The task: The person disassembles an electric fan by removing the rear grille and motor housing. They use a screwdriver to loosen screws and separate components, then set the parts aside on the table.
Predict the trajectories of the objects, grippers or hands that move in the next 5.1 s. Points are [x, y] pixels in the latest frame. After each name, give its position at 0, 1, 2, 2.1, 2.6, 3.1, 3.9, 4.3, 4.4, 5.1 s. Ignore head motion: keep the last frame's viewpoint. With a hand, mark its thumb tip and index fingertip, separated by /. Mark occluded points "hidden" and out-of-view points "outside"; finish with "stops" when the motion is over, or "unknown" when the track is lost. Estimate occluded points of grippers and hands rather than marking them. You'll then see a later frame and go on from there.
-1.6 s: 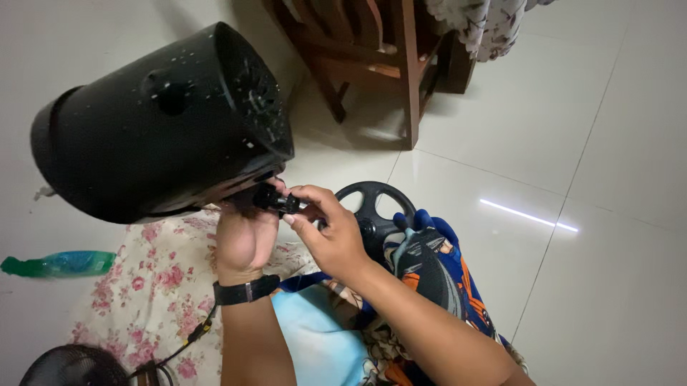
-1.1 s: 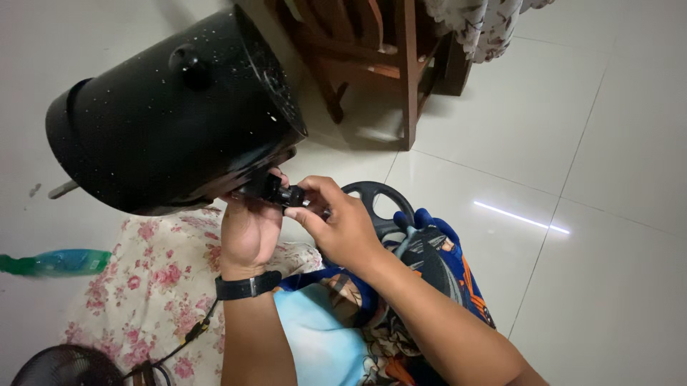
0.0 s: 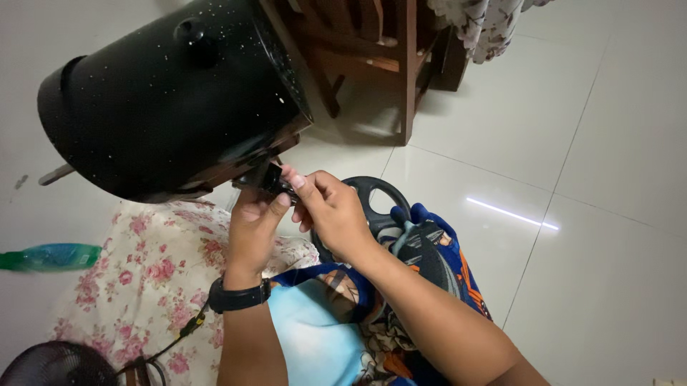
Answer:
black fan motor housing: [175, 102] [169, 107] [175, 101] [173, 100] [144, 112] [145, 120] [112, 132] [79, 146] [79, 142] [96, 112]
small black knob screw: hidden [299, 186] hidden hidden hidden [301, 192] [305, 201] hidden hidden hidden
left hand: [288, 197]/[281, 169] [302, 197]/[283, 178] [290, 192]/[288, 167] [288, 194]/[284, 169] [263, 201]/[261, 182] [248, 200]/[236, 163] [143, 212]/[171, 168] [109, 232]/[152, 187] [114, 232]/[151, 186] [149, 192]/[164, 144]
right hand: [298, 177]/[293, 196] [302, 190]/[300, 177] [298, 175]/[304, 180] [297, 173]/[304, 184] [312, 178]/[307, 174] [304, 200]/[299, 188] [301, 215]/[300, 194] [288, 210]/[282, 197] [277, 218]/[277, 196] [270, 210]/[279, 183]

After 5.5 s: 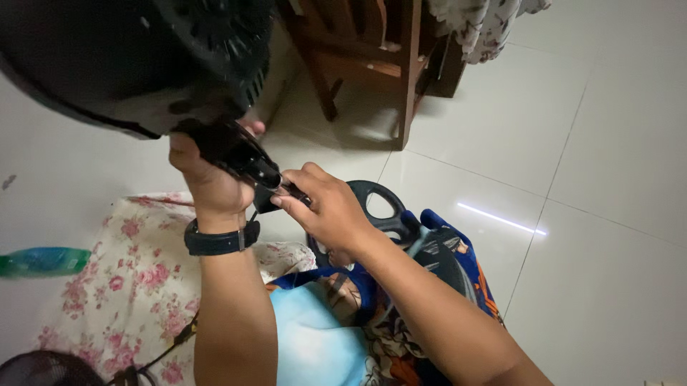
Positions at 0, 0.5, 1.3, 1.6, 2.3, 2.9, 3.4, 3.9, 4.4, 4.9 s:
black fan motor housing: [145, 56] [283, 56] [305, 64] [311, 47] [256, 53] [234, 59] [236, 57] [242, 55] [244, 53] [225, 49]
small black knob screw: hidden hidden hidden hidden [350, 162] [304, 147] [301, 141] [297, 141] [298, 141] [314, 140]
left hand: [169, 145]/[228, 118] [244, 125]/[277, 98] [276, 100]/[299, 97] [301, 109]/[298, 95] [265, 96]/[278, 86] [259, 104]/[268, 98] [272, 106]/[261, 86] [263, 108]/[257, 85] [277, 122]/[273, 94] [237, 124]/[255, 97]
right hand: [276, 203]/[279, 181] [296, 185]/[303, 165] [317, 162]/[325, 177] [305, 157]/[319, 142] [339, 169]/[341, 153] [297, 161]/[305, 135] [292, 153]/[303, 133] [285, 148]/[299, 140] [295, 139]/[302, 140] [308, 152]/[316, 131]

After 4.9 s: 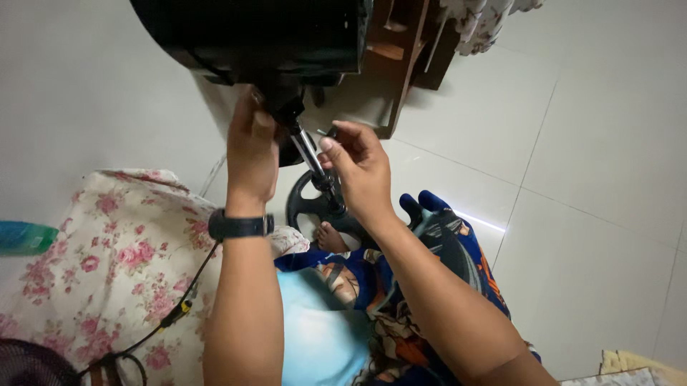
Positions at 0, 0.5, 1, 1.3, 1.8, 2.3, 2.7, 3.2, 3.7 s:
black fan motor housing: [255, 34] [270, 26] [290, 25] [292, 31] [300, 41] [304, 47] [305, 44] [295, 37] [230, 60]
small black knob screw: [331, 134] [315, 135] [314, 140] [314, 142] [314, 143] [314, 149] [313, 149] [319, 147] [314, 150]
left hand: [264, 109]/[278, 86] [296, 133]/[277, 98] [295, 133]/[282, 101] [293, 133]/[280, 99] [295, 143]/[294, 116] [298, 146]/[299, 125] [297, 144]/[298, 122] [300, 153]/[293, 137] [304, 148]/[277, 146]
right hand: [326, 144]/[332, 125] [305, 147]/[318, 122] [306, 153]/[319, 129] [307, 154]/[321, 130] [306, 156]/[321, 132] [305, 161]/[320, 138] [304, 158]/[319, 138] [311, 159]/[320, 141] [311, 161]/[318, 141]

